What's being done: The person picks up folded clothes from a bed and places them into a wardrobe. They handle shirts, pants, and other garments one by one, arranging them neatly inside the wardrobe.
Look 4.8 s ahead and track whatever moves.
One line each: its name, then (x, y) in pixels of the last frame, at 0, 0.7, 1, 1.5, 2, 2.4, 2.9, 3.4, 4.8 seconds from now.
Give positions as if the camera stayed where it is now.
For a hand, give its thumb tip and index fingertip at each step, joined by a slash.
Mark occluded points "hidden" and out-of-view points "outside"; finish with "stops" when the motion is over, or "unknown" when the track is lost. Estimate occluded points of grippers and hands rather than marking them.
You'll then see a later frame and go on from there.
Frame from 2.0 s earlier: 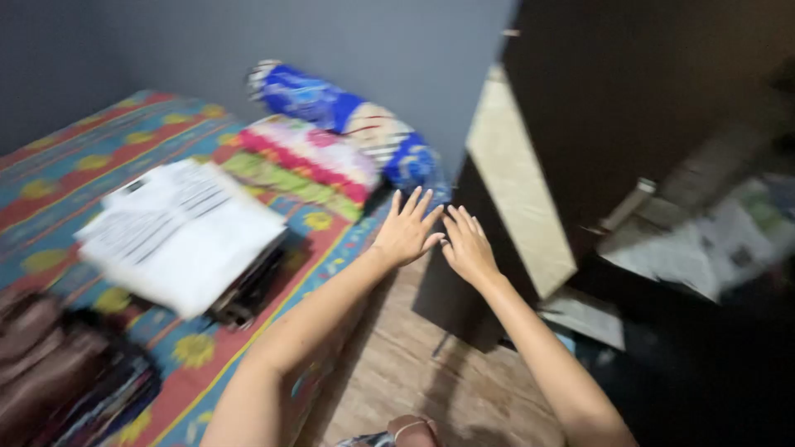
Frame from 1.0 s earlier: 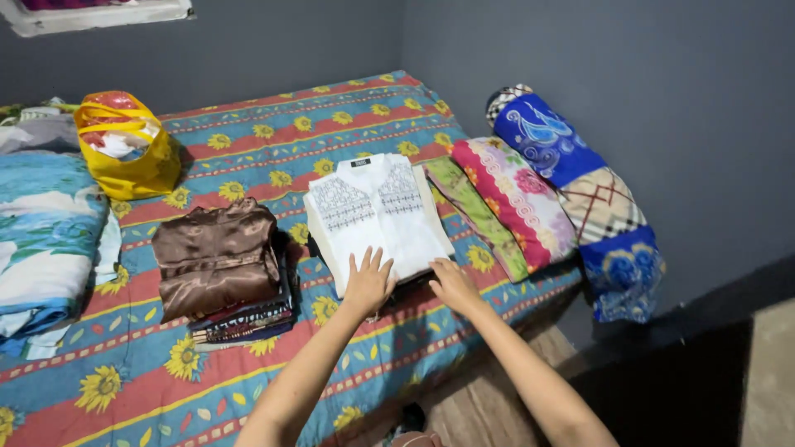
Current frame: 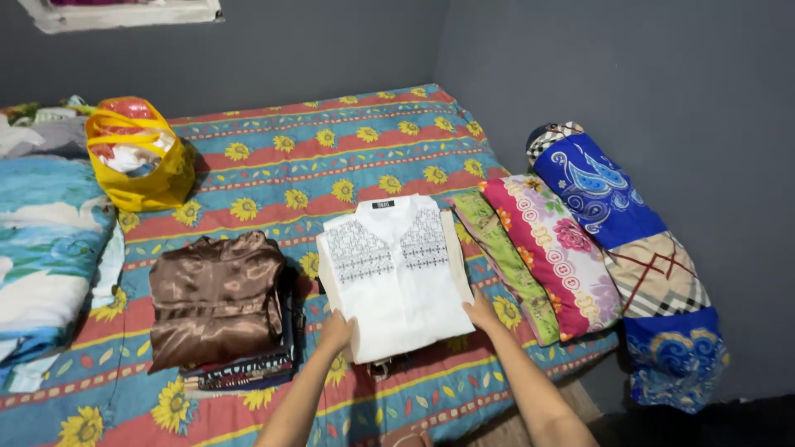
folded shirts topped by white embroidered shirt: (395, 276) (396, 273) (396, 272) (390, 290) (387, 281) (403, 281) (498, 349) outside outside
left hand: (360, 313)/(339, 303) (360, 305)/(352, 311) (357, 289)/(356, 289) (353, 293)/(343, 292) (339, 286)/(324, 260) (349, 284)/(336, 254) (439, 327)/(437, 285) outside/(591, 445) outside
right hand: (461, 301)/(471, 284) (468, 295)/(462, 292) (474, 267)/(452, 278) (430, 287)/(439, 273) (429, 270)/(429, 248) (451, 271)/(454, 249) (559, 362)/(571, 335) outside outside

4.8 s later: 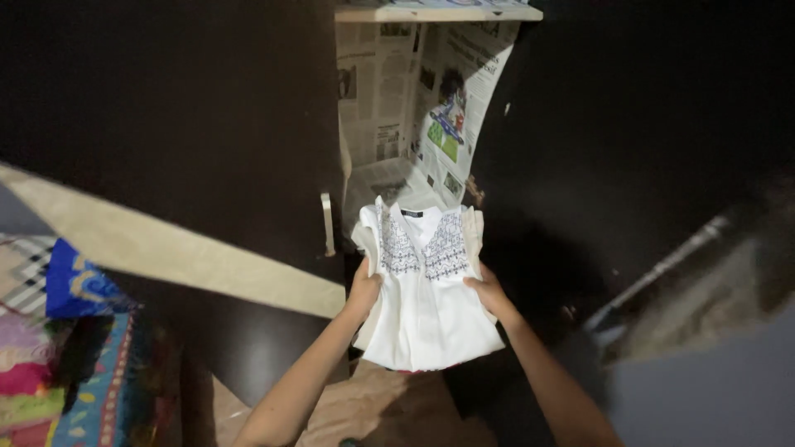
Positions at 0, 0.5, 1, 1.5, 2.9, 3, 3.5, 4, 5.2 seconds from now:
folded shirts topped by white embroidered shirt: (422, 286) (416, 233) (393, 201) (383, 213) (394, 202) (394, 202) (394, 202) (394, 202) hidden
left hand: (379, 276)/(375, 248) (380, 219)/(374, 204) (359, 198)/(344, 185) (351, 206)/(336, 200) (404, 251)/(394, 238) (401, 266)/(392, 251) (359, 318)/(347, 296) (258, 444)/(223, 422) outside
right hand: (457, 274)/(469, 252) (449, 218)/(458, 200) (423, 186)/(426, 170) (420, 196)/(422, 182) (411, 237)/(406, 221) (406, 245)/(402, 230) (366, 288)/(352, 269) (279, 392)/(253, 381) outside

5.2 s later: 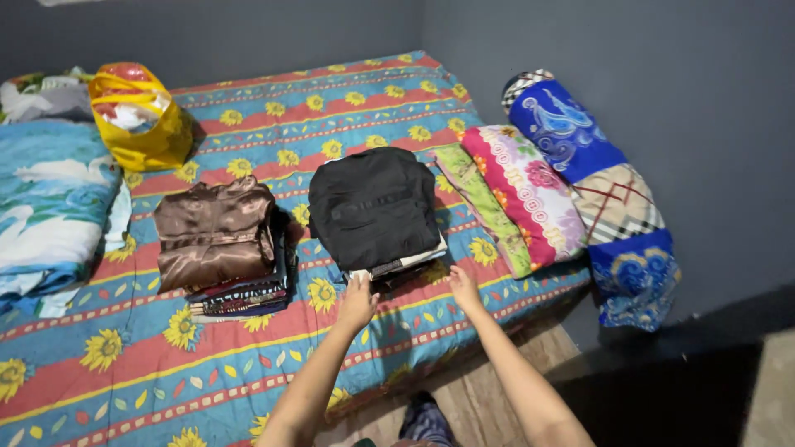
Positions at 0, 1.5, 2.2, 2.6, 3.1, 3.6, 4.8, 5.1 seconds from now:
folded black garment: (374, 209) (395, 200) (377, 190) (383, 192) (411, 190) (512, 220) outside outside
left hand: (379, 294)/(367, 273) (344, 238)/(356, 238) (324, 171)/(341, 196) (360, 205)/(342, 196) (377, 194)/(361, 178) (466, 210)/(461, 189) outside outside
right hand: (448, 277)/(450, 263) (438, 225)/(444, 229) (413, 191)/(424, 191) (413, 192)/(421, 188) (455, 192)/(462, 179) (568, 244)/(585, 230) outside outside

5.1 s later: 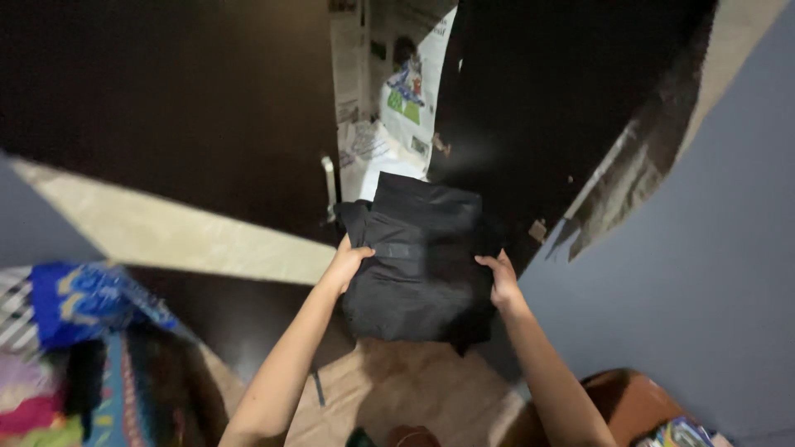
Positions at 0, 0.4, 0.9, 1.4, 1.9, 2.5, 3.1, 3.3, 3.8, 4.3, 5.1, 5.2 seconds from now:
folded black garment: (420, 260) (423, 207) (401, 159) (370, 117) (362, 160) stops
left hand: (377, 249)/(369, 227) (384, 199)/(381, 183) (358, 166)/(352, 158) (333, 120)/(311, 115) (330, 166)/(320, 173) (323, 148)/(315, 163) (368, 156)/(353, 151) (373, 162)/(359, 155) (371, 156)/(359, 151) (373, 173)/(359, 161) (378, 244)/(371, 231) (366, 261)/(357, 251)
right hand: (477, 258)/(485, 238) (471, 211)/(478, 196) (436, 142)/(440, 130) (397, 98)/(395, 85) (385, 140)/(383, 129) (382, 134)/(388, 126) (370, 147)/(361, 125) (369, 160)/(366, 145) (370, 155)/(368, 141) (377, 168)/(374, 156) (371, 236)/(360, 216) (361, 258)/(346, 237)

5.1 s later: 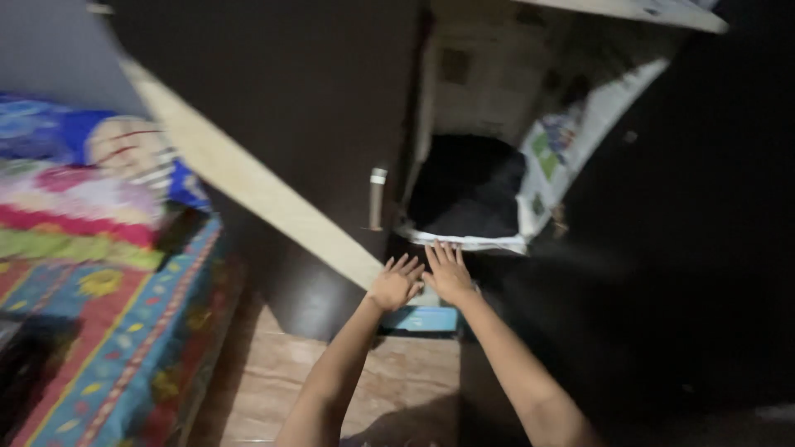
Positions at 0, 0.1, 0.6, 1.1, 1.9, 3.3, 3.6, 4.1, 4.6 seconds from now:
left hand: (421, 284)/(426, 266) (395, 293)/(397, 277) (202, 344)/(190, 322) (12, 437)/outside outside outside outside outside outside
right hand: (421, 271)/(424, 243) (394, 287)/(396, 256) (307, 308)/(324, 274) (42, 408)/(20, 370) (22, 352)/(22, 339) outside outside outside outside

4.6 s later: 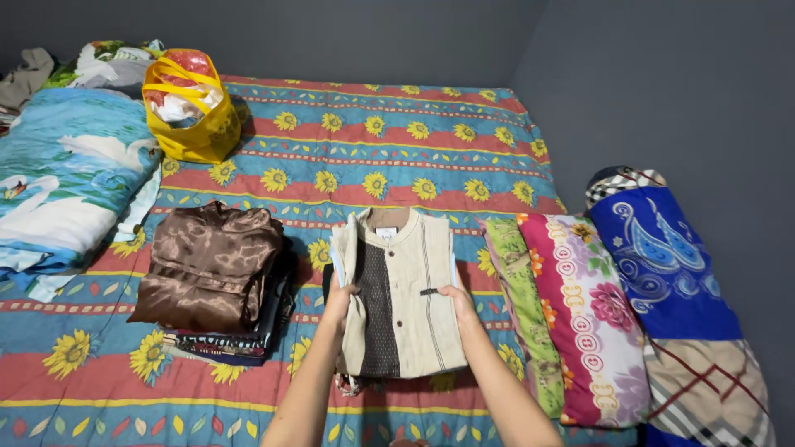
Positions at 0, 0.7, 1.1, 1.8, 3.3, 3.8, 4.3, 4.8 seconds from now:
folded shirts topped by beige dark-striped shirt: (397, 294) (462, 365) outside outside hidden hidden hidden hidden
left hand: (362, 289)/(341, 256) (416, 335)/(406, 278) (407, 393)/(420, 324) outside unknown
right hand: (435, 292)/(450, 266) (523, 371)/(551, 333) outside outside unknown

